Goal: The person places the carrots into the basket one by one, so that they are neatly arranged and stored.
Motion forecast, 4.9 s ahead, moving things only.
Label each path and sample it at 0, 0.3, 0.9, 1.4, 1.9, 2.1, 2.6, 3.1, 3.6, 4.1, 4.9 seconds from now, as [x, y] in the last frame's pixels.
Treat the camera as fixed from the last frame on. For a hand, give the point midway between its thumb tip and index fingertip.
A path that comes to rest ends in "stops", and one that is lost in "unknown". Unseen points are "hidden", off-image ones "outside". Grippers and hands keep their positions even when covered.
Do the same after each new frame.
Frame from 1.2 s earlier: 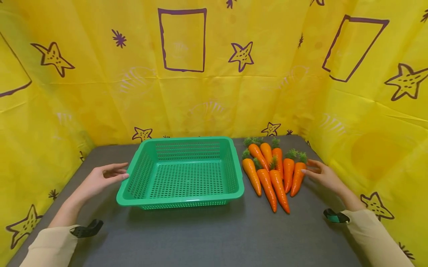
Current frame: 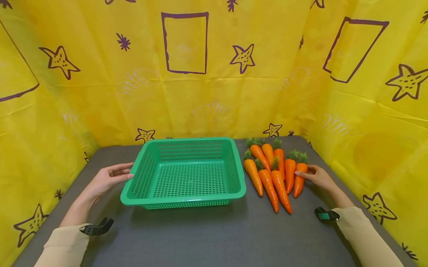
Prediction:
orange carrot with green top: [300, 179] [300, 180] [301, 180] [301, 175] [296, 169] [295, 167] [290, 162] [270, 154] [247, 150] [226, 150] [191, 161]
right hand: [301, 171] [301, 171] [302, 169] [302, 163] [296, 156] [295, 154] [289, 148] [268, 141] [243, 137] [221, 139] [185, 150]

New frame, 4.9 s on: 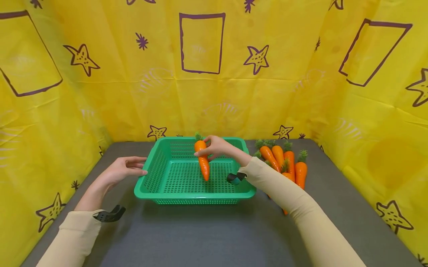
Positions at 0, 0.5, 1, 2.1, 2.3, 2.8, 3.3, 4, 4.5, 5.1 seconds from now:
orange carrot with green top: [203, 159] [189, 167] [178, 172] [167, 178] stops
right hand: [196, 149] [182, 157] [171, 165] [167, 168] [169, 168] [171, 165] [185, 154] [220, 140] [248, 138] [281, 148]

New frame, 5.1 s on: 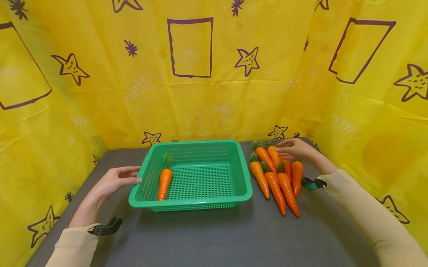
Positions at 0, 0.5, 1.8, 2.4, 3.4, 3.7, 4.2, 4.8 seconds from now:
orange carrot with green top: [297, 177] [297, 177] [297, 177] [299, 177] [282, 161] [271, 159] [249, 156] [223, 156]
right hand: [275, 149] [295, 157] [299, 172] [306, 171] [281, 156] [269, 152] [246, 148] [217, 151]

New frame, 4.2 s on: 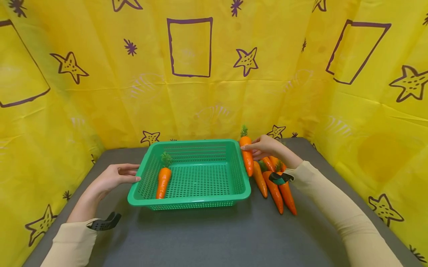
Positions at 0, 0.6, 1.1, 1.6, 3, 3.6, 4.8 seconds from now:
orange carrot with green top: [247, 155] [222, 155] [202, 162] [189, 171] [175, 182] stops
right hand: [245, 147] [216, 150] [197, 157] [184, 163] [174, 173] [180, 166] [213, 150]

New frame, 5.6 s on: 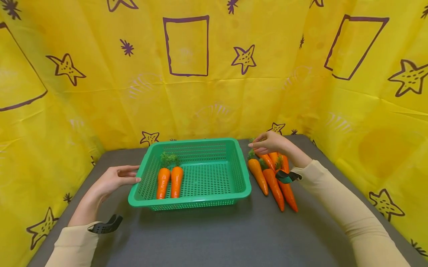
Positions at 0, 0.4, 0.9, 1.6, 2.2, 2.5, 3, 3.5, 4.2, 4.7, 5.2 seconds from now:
orange carrot with green top: [288, 191] [288, 191] [288, 191] [288, 191] [288, 191] [288, 191] [284, 189] [284, 189] [283, 181] [280, 172] [270, 161]
right hand: [250, 145] [262, 149] [277, 156] [288, 171] [288, 184] [286, 187] [283, 189] [283, 189] [284, 179] [280, 169] [269, 161]

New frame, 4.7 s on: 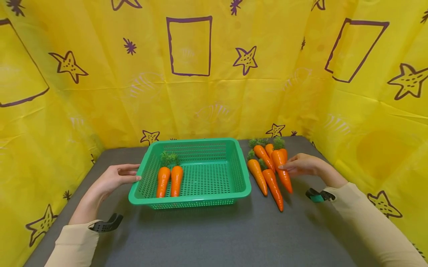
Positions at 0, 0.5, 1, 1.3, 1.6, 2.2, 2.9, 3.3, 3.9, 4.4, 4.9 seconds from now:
orange carrot with green top: [282, 170] [272, 161] [257, 155] [247, 152] [237, 152] [220, 155] [204, 165] [200, 168] [193, 174] [191, 177] [187, 180]
right hand: [280, 170] [269, 162] [255, 155] [244, 154] [234, 153] [216, 156] [200, 166] [195, 167] [187, 174] [185, 174] [190, 169]

